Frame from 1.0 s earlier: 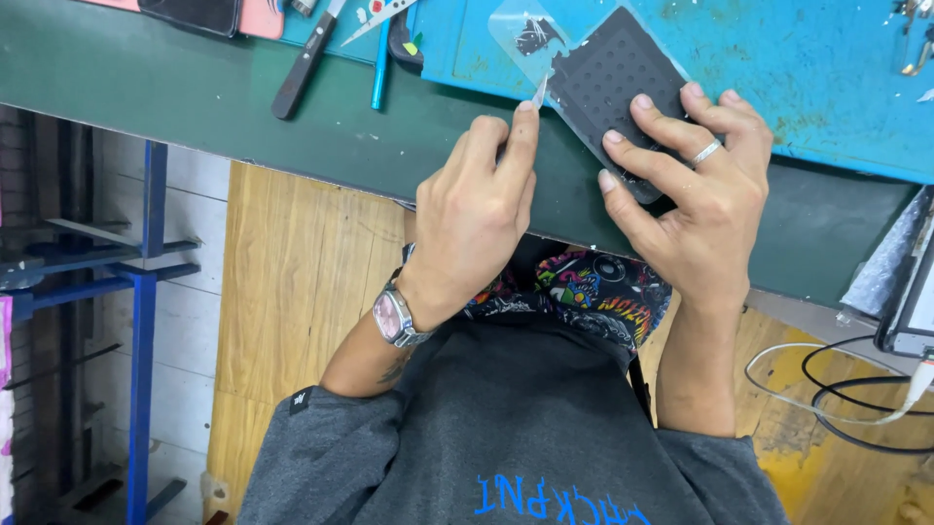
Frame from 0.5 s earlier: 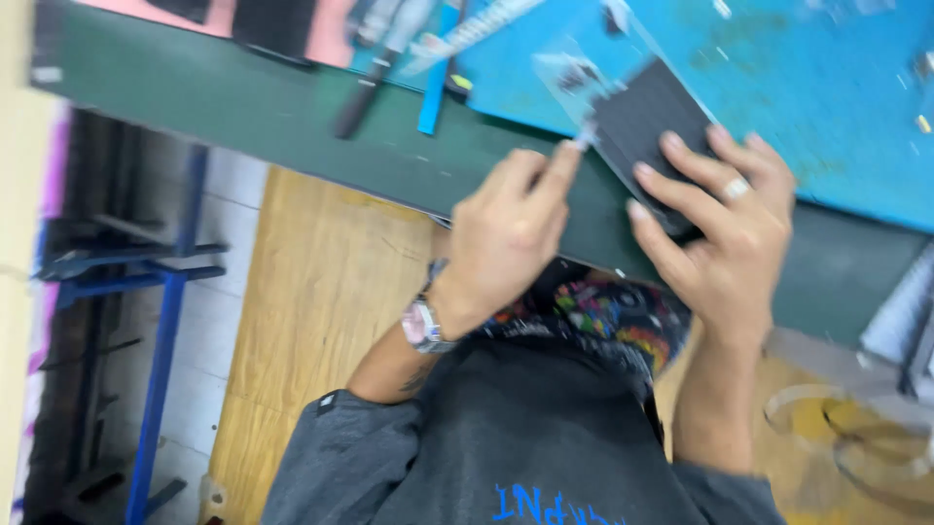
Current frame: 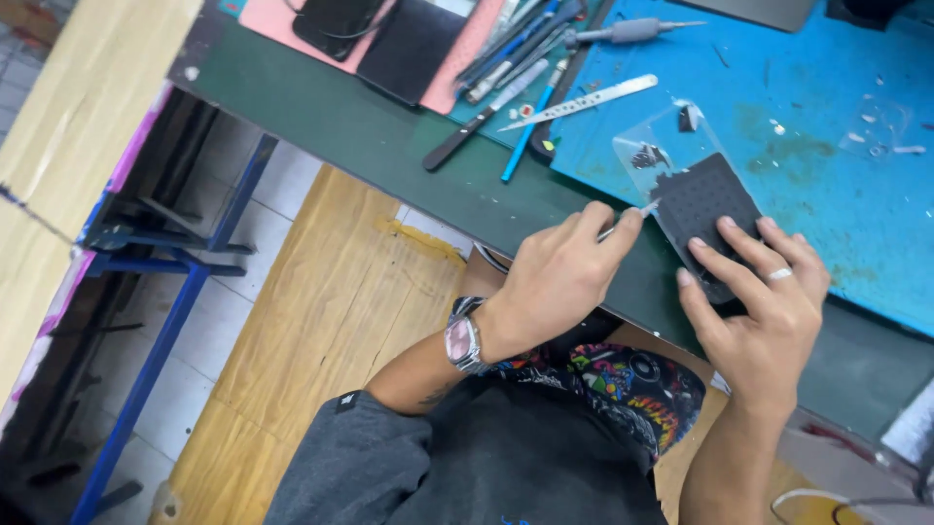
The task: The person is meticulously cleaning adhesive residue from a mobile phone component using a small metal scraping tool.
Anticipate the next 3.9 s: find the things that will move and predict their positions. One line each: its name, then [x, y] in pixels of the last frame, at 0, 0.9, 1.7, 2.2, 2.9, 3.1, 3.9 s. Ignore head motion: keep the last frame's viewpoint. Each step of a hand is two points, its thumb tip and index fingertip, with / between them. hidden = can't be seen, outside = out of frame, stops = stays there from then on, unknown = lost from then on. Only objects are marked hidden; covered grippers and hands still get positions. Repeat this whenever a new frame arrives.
small metal scraping knife: [625, 223] [640, 208] [650, 220] [641, 208] [659, 230] [648, 270] [665, 154]
left hand: [614, 235]/[635, 210] [617, 215]/[630, 205] [630, 223]/[641, 211] [621, 216]/[635, 205] [641, 240]/[654, 230] [642, 260]/[666, 255] [627, 173]/[653, 156]
right hand: [688, 268]/[697, 247] [684, 268]/[695, 250] [686, 268]/[695, 250] [686, 268]/[696, 250] [686, 267]/[705, 242] [693, 264]/[732, 227] [687, 267]/[704, 259]

